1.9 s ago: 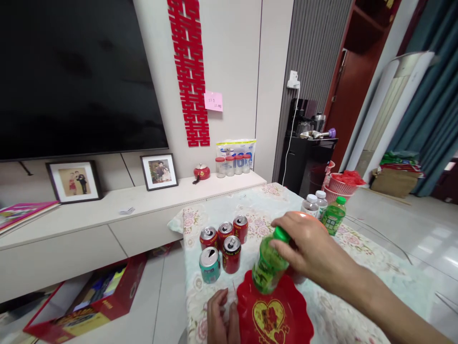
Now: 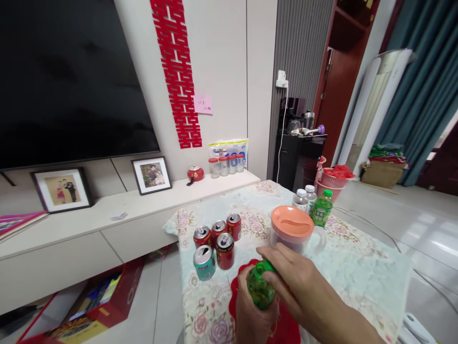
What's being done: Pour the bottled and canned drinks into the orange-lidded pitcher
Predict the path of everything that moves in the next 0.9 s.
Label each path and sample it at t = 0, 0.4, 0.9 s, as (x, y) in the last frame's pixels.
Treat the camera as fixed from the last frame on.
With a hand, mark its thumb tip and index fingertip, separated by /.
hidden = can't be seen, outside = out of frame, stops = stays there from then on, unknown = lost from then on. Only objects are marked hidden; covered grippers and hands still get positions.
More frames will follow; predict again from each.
green bottle cap: (268, 266) (317, 290) (315, 293)
right hand: (272, 269)/(254, 260) (310, 277)/(308, 286) (322, 266)/(322, 263)

